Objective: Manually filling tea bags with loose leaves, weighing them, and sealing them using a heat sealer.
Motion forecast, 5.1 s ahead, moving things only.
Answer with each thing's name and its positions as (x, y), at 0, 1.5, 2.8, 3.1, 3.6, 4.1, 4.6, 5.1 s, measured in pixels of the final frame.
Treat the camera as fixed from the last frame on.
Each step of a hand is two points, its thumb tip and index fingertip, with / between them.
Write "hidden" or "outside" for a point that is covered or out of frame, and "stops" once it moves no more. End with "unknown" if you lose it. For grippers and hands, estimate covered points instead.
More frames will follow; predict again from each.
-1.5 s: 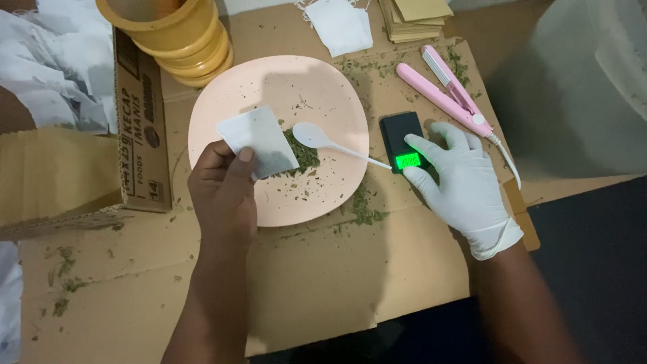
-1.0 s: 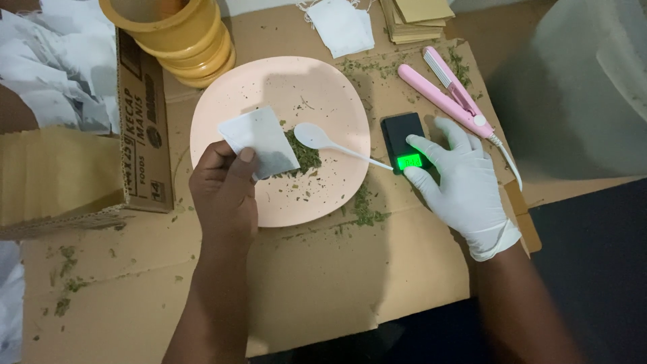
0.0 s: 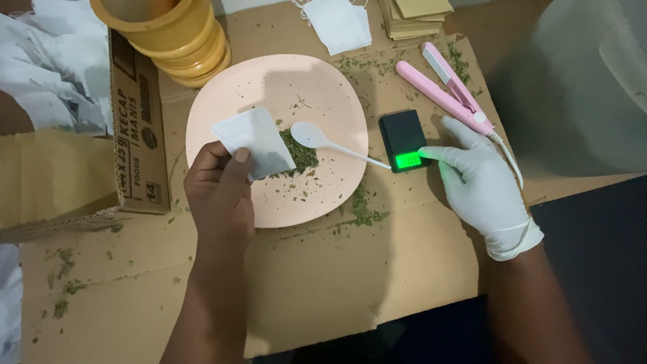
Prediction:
white filled tea bag: (254, 143) (383, 132) (407, 123) stops
left hand: (243, 153)/(243, 148) (286, 170)/(285, 150) (280, 167)/(280, 153) (280, 167)/(282, 153) (278, 168)/(280, 153) (280, 167)/(280, 153) (280, 167)/(280, 153) (283, 167)/(284, 157)
right hand: (445, 160)/(421, 148) (393, 146)/(399, 97) (444, 113)/(445, 95) (447, 114)/(446, 97) (448, 113)/(447, 96) (446, 112)/(445, 96) (446, 114)/(444, 98) (427, 116)/(431, 99)

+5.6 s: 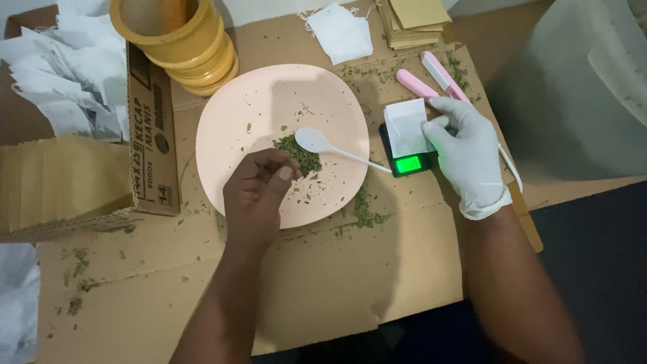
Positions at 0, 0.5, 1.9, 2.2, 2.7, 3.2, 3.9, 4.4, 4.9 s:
white filled tea bag: (407, 127) (377, 144) (304, 174) (307, 188) (284, 165) (290, 167) (294, 186) stops
pink heat sealer: (442, 90) (442, 90) (442, 90) (442, 90) (441, 97) (437, 102) (336, 177) stops
left hand: (287, 170)/(289, 161) (297, 170)/(307, 165) (318, 195)/(286, 139) (308, 188)/(301, 176) (275, 166)/(274, 156) (276, 166)/(280, 159) (289, 174)/(292, 176) (294, 178)/(296, 174) (295, 178)/(297, 173)
right hand: (434, 123)/(427, 103) (405, 139)/(406, 114) (329, 200)/(320, 187) (360, 172)/(351, 154) (452, 124)/(451, 92) (449, 143)/(466, 82) (352, 198)/(356, 158) (355, 194)/(354, 160) (356, 192)/(355, 158)

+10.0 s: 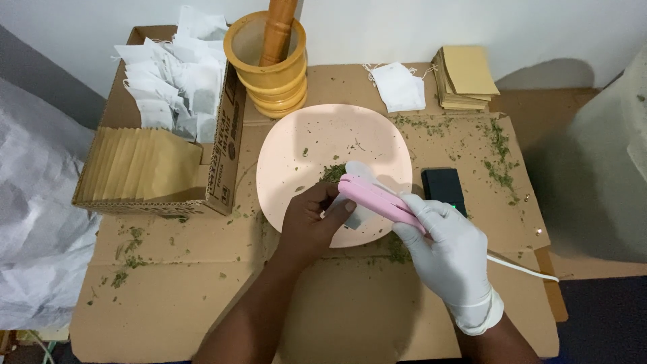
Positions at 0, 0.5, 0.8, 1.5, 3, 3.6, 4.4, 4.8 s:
white filled tea bag: (352, 208) (352, 209) (352, 209) (345, 198) (286, 241) stops
pink heat sealer: (389, 205) (389, 206) (389, 206) (463, 174) (477, 179) stops
brown paper envelope: (469, 70) (469, 70) (469, 70) (469, 70) (469, 70) (467, 66) (328, 160) (315, 148)
left hand: (351, 204)/(352, 203) (350, 204)/(352, 201) (350, 203)/(353, 200) (333, 195)/(335, 190) (250, 240)/(252, 231) (252, 240)/(255, 231) (318, 176)/(303, 126) (311, 152)/(311, 137)
right hand: (399, 222)/(402, 198) (401, 223)/(402, 197) (400, 223)/(402, 196) (467, 191)/(474, 160) (467, 99)/(463, 86) (467, 97)/(466, 90) (371, 147)/(371, 138) (349, 163)/(356, 140)

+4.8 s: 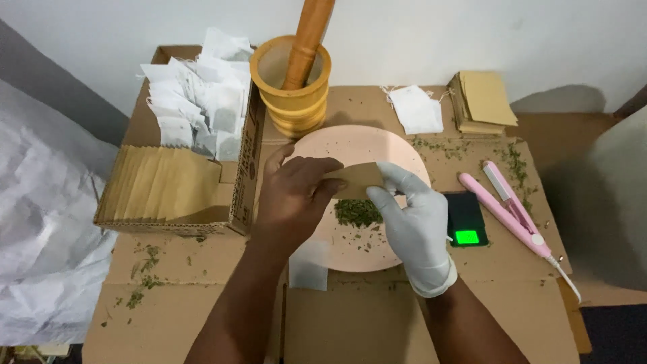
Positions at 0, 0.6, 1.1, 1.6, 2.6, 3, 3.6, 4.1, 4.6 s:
brown paper envelope: (351, 180) (352, 189) (350, 193) (349, 191) (347, 170) (344, 165) (343, 162) (344, 157) (342, 172)
left hand: (339, 179)/(340, 165) (355, 195)/(354, 172) (343, 189)/(345, 182) (345, 189)/(347, 180) (364, 194)/(350, 167) (355, 187)/(345, 155) (357, 189)/(347, 155) (358, 192)/(350, 156) (350, 193)/(356, 164)
right hand: (375, 190)/(383, 167) (368, 196)/(380, 169) (363, 196)/(372, 169) (369, 197)/(378, 171) (369, 193)/(372, 178) (367, 198)/(373, 176) (366, 198)/(369, 178) (367, 197)/(370, 177) (367, 194)/(364, 182)

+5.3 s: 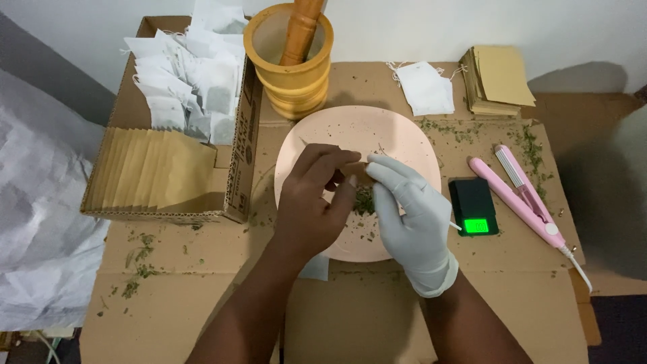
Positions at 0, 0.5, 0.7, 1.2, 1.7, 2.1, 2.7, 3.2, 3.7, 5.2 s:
brown paper envelope: (347, 167) (344, 156) (351, 165) (355, 162) (352, 160) (354, 165) (351, 186) (345, 184) (328, 184) (308, 170)
left hand: (349, 174)/(358, 156) (352, 171)/(368, 163) (344, 166)/(355, 156) (324, 162)/(335, 156) (329, 162)/(343, 154) (309, 159)/(324, 156) (318, 155)/(318, 154) (335, 206)/(286, 109) (314, 165)/(293, 116) (249, 149)/(272, 117)
right hand: (377, 177)/(369, 167) (374, 170)/(378, 163) (374, 174)/(376, 170) (367, 178)/(367, 171) (371, 168)/(366, 150) (358, 178)/(364, 153) (368, 180)/(377, 154) (361, 182)/(375, 151) (346, 190)/(345, 157) (342, 198)/(333, 182)

